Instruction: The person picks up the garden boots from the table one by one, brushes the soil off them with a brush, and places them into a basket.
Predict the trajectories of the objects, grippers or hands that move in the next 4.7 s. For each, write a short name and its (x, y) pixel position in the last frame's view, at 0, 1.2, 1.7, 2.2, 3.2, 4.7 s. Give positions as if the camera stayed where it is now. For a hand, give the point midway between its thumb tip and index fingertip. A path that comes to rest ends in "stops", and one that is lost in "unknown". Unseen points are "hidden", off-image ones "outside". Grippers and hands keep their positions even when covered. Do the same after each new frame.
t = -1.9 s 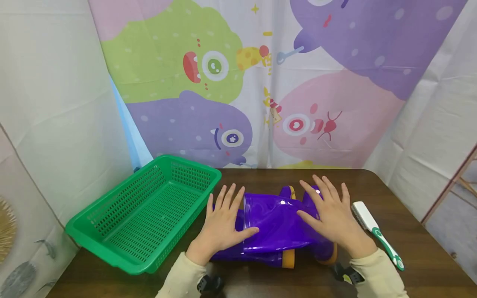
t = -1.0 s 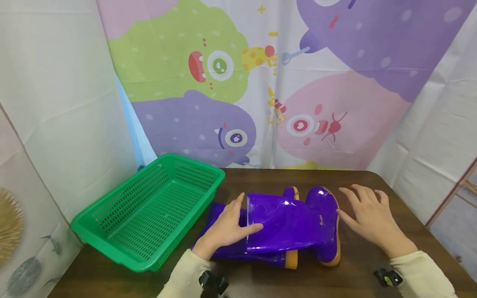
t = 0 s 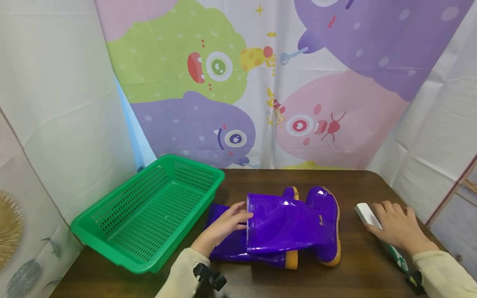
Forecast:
white and green scrub brush: (379, 233) (379, 233) (381, 232) (380, 228) (369, 214) (348, 219)
right hand: (360, 213) (368, 228) (370, 228) (371, 227) (361, 214) (341, 218)

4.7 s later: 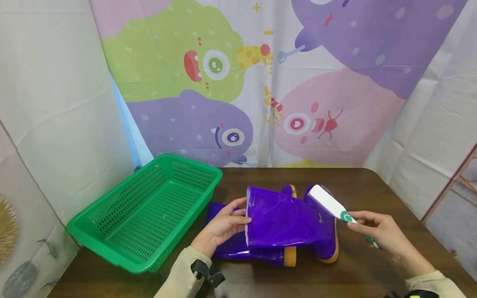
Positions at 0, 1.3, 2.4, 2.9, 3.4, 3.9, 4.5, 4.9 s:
white and green scrub brush: (345, 216) (338, 229) (353, 230) (350, 226) (341, 229) (356, 236) (371, 237) (350, 227)
right hand: (339, 216) (333, 227) (347, 228) (344, 226) (336, 228) (349, 235) (362, 236) (343, 226)

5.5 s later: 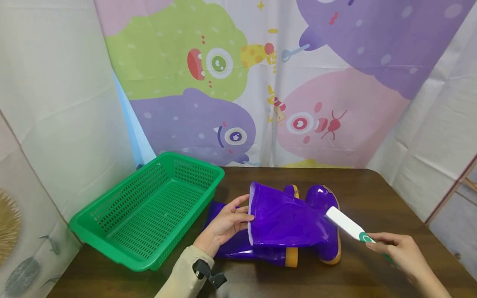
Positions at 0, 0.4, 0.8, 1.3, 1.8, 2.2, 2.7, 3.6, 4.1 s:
white and green scrub brush: (363, 236) (372, 235) (352, 225) (356, 227) (368, 227) (357, 202) (339, 194) (335, 199) (338, 198)
right hand: (356, 235) (362, 234) (345, 225) (348, 226) (360, 223) (351, 201) (333, 193) (331, 198) (335, 198)

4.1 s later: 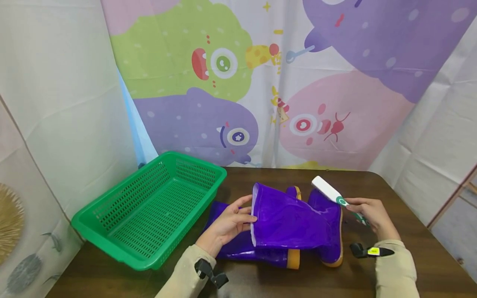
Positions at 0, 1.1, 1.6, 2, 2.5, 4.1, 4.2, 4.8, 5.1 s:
white and green scrub brush: (341, 200) (354, 197) (339, 198) (347, 199) (359, 202) (361, 205) (363, 206) (362, 198) (359, 203)
right hand: (337, 200) (347, 197) (338, 198) (342, 199) (355, 202) (355, 205) (356, 205) (355, 198) unknown

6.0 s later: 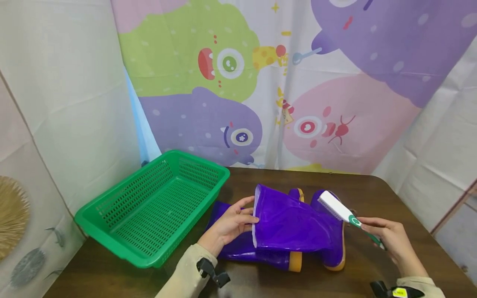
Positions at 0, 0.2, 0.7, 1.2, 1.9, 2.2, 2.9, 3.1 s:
purple rubber garden boot: (300, 224) (301, 224) (301, 225) (302, 223) (310, 216) (315, 212) (328, 215) (330, 209)
white and green scrub brush: (353, 220) (357, 222) (355, 222) (360, 220) (375, 219) (379, 219) (405, 219) (413, 219)
left hand: (256, 206) (255, 206) (257, 206) (260, 202) (284, 182) (297, 177) (318, 169) (323, 163)
right hand: (349, 218) (352, 220) (351, 219) (356, 217) (371, 217) (374, 217) (398, 218) (405, 219)

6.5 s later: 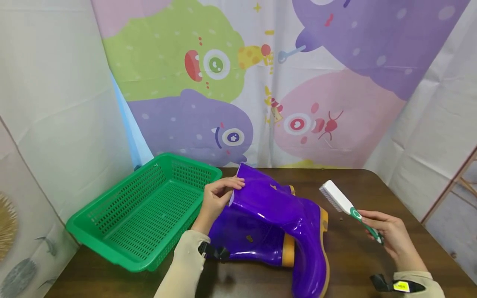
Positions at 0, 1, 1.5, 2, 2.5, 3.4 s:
white and green scrub brush: (355, 213) (345, 216) (343, 216) (348, 226) (354, 234) (355, 236)
left hand: (237, 187) (236, 196) stops
right hand: (350, 211) (343, 214) (340, 215) (345, 223) (350, 231) (351, 233)

